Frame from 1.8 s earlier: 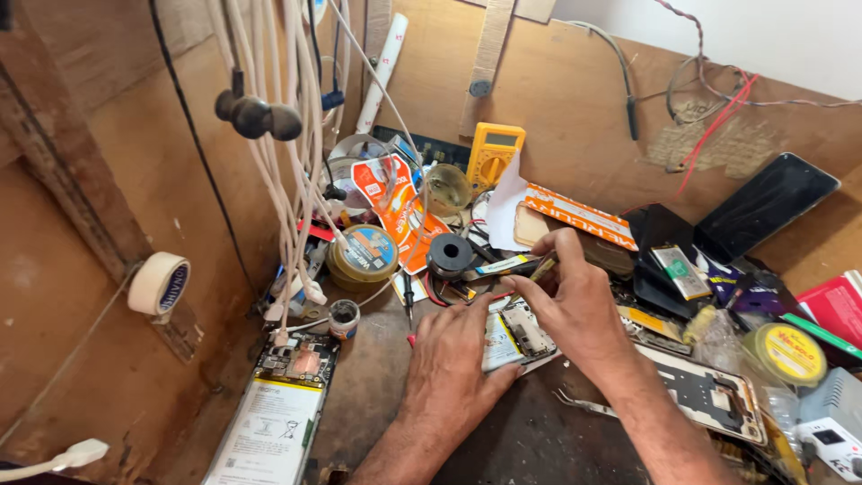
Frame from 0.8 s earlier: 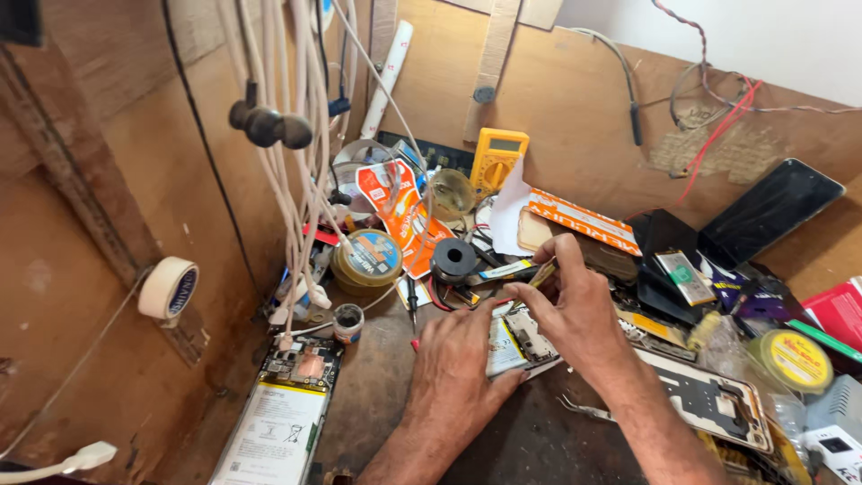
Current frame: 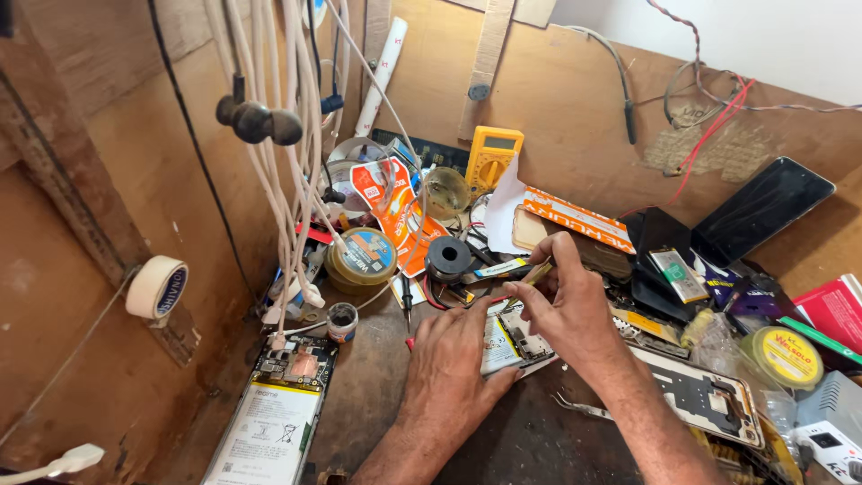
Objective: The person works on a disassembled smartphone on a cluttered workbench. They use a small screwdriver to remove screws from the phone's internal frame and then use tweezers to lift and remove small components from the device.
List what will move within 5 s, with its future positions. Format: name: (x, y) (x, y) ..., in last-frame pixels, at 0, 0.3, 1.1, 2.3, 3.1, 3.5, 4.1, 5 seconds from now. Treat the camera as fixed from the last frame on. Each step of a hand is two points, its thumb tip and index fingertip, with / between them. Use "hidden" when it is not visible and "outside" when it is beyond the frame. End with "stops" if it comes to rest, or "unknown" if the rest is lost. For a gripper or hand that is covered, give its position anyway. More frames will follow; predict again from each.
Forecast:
small brass screwdriver with black cap: (536, 273) (534, 274) (532, 274) (527, 296) (634, 274) (628, 273) (581, 319) (561, 297)
left hand: (511, 377)/(485, 299) (511, 377)/(486, 298) (508, 376)/(487, 299) (490, 332)/(491, 302) (509, 337)/(502, 304) (498, 333)/(498, 304) (495, 331)/(496, 304) (514, 382)/(490, 303)
right hand: (514, 286)/(537, 265) (514, 286)/(532, 263) (513, 281)/(535, 262) (518, 303)/(537, 254) (633, 269)/(646, 236) (618, 285)/(612, 280) (572, 346)/(590, 335) (552, 305)/(563, 303)

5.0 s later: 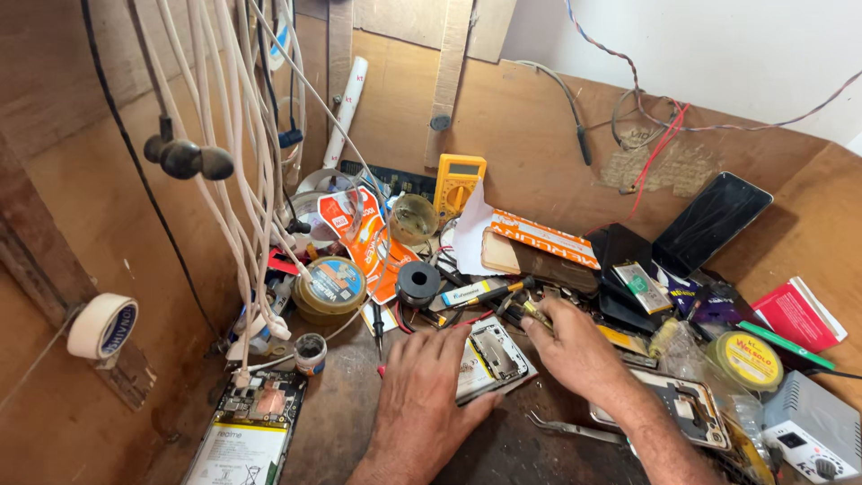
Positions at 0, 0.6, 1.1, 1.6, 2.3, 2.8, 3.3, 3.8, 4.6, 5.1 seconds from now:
small brass screwdriver with black cap: (533, 313) (519, 316) (514, 316) (511, 312) (510, 315) (511, 313) (508, 312) (509, 308) (508, 307) (539, 274)
right hand: (525, 321)/(537, 318) (512, 325)/(523, 322) (508, 326)/(519, 320) (504, 319)/(513, 317) (500, 321)/(507, 316) (498, 317)/(508, 316) (494, 318)/(505, 323) (495, 317)/(501, 328) (493, 315)/(500, 327) (527, 284)/(528, 273)

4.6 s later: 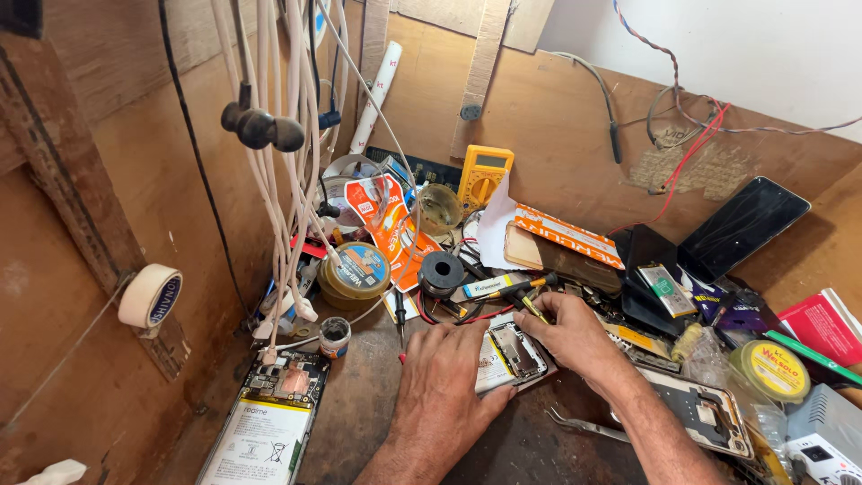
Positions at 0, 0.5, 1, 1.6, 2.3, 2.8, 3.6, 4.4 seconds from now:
small brass screwdriver with black cap: (531, 307) (568, 277) (559, 294) (557, 297) (555, 294) (545, 286) (548, 290) (550, 292)
right hand: (515, 315)/(521, 327) (555, 286)/(556, 274) (560, 291)/(585, 259) (556, 293)/(581, 261) (549, 294)/(574, 270) (530, 284)/(551, 266) (530, 290)/(557, 270) (529, 296)/(558, 281)

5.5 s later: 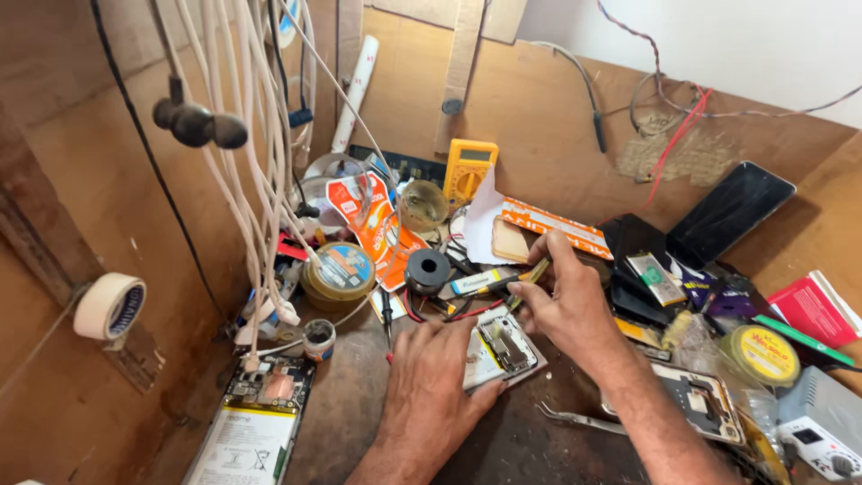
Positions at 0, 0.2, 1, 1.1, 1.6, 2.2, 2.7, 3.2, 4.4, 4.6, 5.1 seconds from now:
small brass screwdriver with black cap: (533, 276) (535, 275) (581, 276) (596, 282) (582, 337) (574, 342) (552, 320) (560, 320) (534, 330) stops
right hand: (516, 286)/(534, 264) (515, 283)/(537, 258) (565, 277)/(595, 235) (587, 285)/(604, 252) (579, 368)/(589, 351) (580, 370)/(585, 362) (557, 344)/(568, 335) (549, 346)/(560, 338) (531, 344)/(541, 329) stops

